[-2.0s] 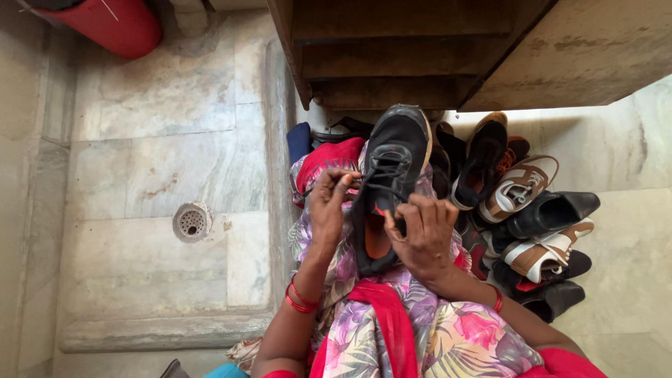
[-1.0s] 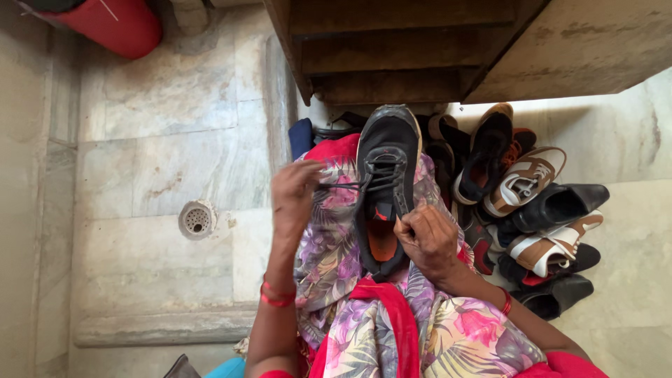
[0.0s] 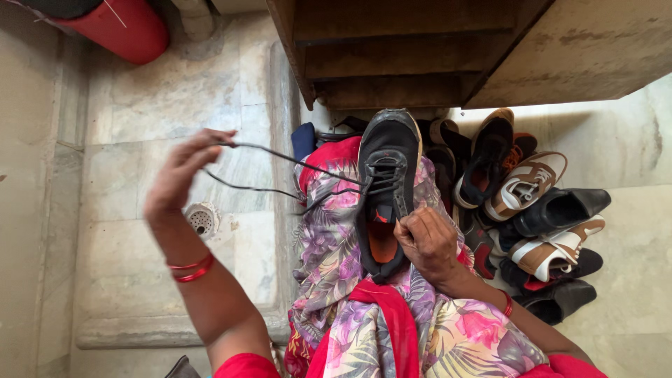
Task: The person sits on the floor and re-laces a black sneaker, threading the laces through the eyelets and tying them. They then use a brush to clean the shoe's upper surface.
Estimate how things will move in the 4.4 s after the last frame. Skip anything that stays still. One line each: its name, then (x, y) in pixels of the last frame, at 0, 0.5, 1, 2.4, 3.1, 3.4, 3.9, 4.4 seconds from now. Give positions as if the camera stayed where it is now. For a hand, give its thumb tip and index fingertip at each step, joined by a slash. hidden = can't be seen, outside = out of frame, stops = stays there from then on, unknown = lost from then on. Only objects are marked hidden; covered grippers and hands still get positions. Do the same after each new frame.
black shoelace: (310, 168) (289, 152) (344, 178) (371, 178) (374, 183) (373, 183) (366, 183) (365, 180)
left hand: (217, 150)/(228, 147) (137, 144)/(145, 126) (324, 150)/(322, 119) (365, 189)/(367, 176) (392, 198)/(387, 191) (396, 195)/(394, 188) (389, 199)/(384, 192) (376, 199)/(377, 192)
right hand: (404, 218)/(408, 226) (391, 218)/(408, 225) (372, 231)/(392, 203) (385, 204)/(399, 185) (419, 200)/(415, 192) (420, 201)/(416, 191) (401, 207)/(408, 197) (385, 219)/(394, 205)

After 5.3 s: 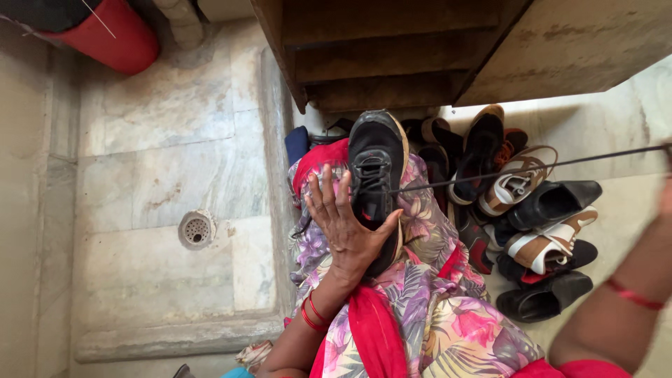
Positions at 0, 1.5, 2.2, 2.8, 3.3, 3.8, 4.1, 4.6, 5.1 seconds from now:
black sneaker with orange insole: (376, 189) (360, 163) (355, 168) stops
black shoelace: (452, 183) (368, 162) (354, 157) (352, 157) (355, 162) (355, 167) (358, 171) (353, 164) (352, 159)
left hand: (398, 210)/(343, 174) (333, 183)/(330, 156) (347, 190)/(338, 159) (335, 189)/(326, 159) (333, 193)/(331, 161) (336, 192)/(329, 162) (333, 199)/(332, 163) (335, 189)/(320, 161) (329, 181)/(326, 156)
right hand: (658, 150)/(644, 144) (412, 172)/(404, 164) (362, 158)/(363, 152) (379, 157)/(371, 151) (377, 158)/(378, 150) (383, 167)/(379, 161) (385, 169)/(385, 164) (378, 179)/(378, 158) (384, 180)/(387, 169)

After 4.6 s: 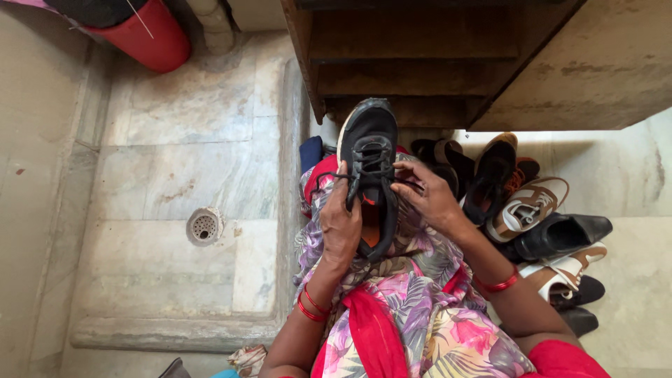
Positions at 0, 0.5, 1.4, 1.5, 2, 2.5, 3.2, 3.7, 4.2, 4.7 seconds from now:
left hand: (352, 193)/(342, 163) (348, 184)/(348, 160) (318, 184)/(322, 190) (321, 180)/(330, 185) (221, 165)/(226, 148) (365, 193)/(376, 173) (375, 186)/(375, 179) (381, 193)/(384, 184) stops
right hand: (395, 188)/(397, 167) (402, 188)/(405, 179) (414, 207)/(424, 187) (420, 205)/(427, 190) (473, 194)/(472, 188) (389, 195)/(398, 179) (404, 184)/(398, 181) (403, 186)/(396, 181) (400, 192)/(394, 183) (395, 184)/(392, 183)

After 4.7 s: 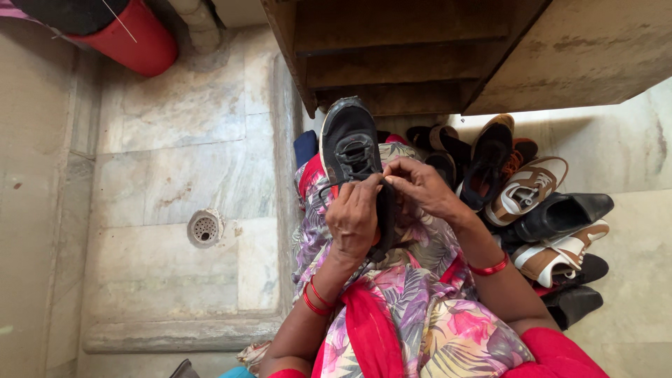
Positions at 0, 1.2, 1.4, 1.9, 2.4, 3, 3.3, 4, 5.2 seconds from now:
black sneaker with orange insole: (357, 170) (357, 175) (359, 175) (365, 182) (365, 182) (352, 170) (352, 176) stops
black shoelace: (358, 168) (375, 169) (376, 170) (401, 173) (400, 143) (383, 176) (358, 167) (367, 173) (362, 170)
left hand: (375, 185)/(376, 174) (368, 198)/(330, 168) (353, 183)/(321, 154) (425, 107)/(424, 111) (409, 96)/(424, 96) (391, 195)/(376, 184) (355, 195)/(338, 184) (336, 191)/(340, 182) (342, 199)/(342, 186)
right hand: (387, 177)/(384, 176) (425, 189)/(420, 176) (441, 197)/(434, 187) (497, 134)/(486, 123) (444, 157)/(432, 147) (421, 141)/(412, 127) (378, 181)/(368, 168) (363, 194)/(359, 184) (356, 193)/(357, 187)

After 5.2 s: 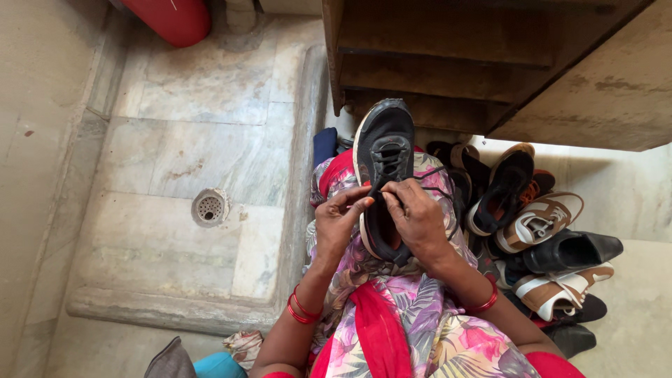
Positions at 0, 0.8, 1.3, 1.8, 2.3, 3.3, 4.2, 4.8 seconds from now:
black shoelace: (395, 173) (397, 174) (396, 176) (398, 177) (392, 188) (394, 188) (404, 186) (387, 169)
left hand: (366, 199)/(367, 187) (356, 197)/(358, 187) (363, 202)/(361, 187) (361, 195)/(365, 188) (322, 176)/(324, 175) (349, 201)/(356, 192) (397, 209)/(397, 200) (394, 193)/(389, 186)
right hand: (385, 195)/(386, 189) (384, 195)/(386, 189) (378, 196)/(382, 190) (378, 198)/(380, 188) (367, 269)/(379, 246) (370, 262)/(378, 249) (433, 192)/(435, 179) (417, 211)/(405, 194)

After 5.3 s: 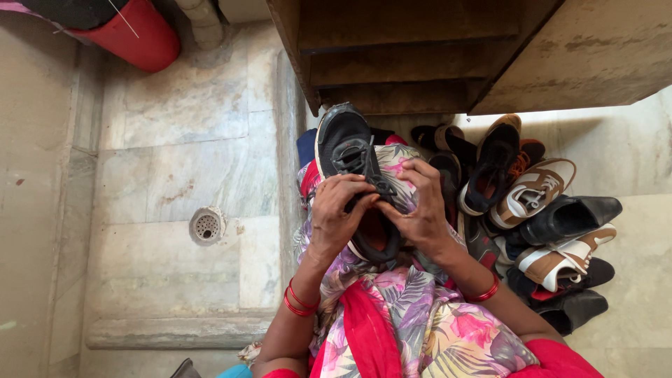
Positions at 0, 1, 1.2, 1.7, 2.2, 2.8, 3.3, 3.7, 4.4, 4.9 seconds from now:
black shoelace: (355, 166) (368, 185) (368, 185) (366, 185) (368, 185) (358, 179) (368, 184) (357, 179) stops
left hand: (375, 197)/(367, 185) (334, 204)/(328, 194) (305, 189)/(303, 185) (290, 189)/(280, 182) (356, 199)/(344, 190) (351, 209)/(343, 198) (353, 210)/(343, 199) (349, 214)/(336, 207) (346, 215)/(341, 204) (355, 216)/(345, 209)
right hand: (378, 203)/(401, 174) (451, 168)/(436, 164) (452, 169)/(437, 168) (458, 169)/(451, 162) (472, 176)/(454, 175) (385, 207)/(381, 192) (447, 172)/(444, 167) (385, 207)/(384, 196) (359, 212)/(358, 201) (362, 208)/(362, 198)

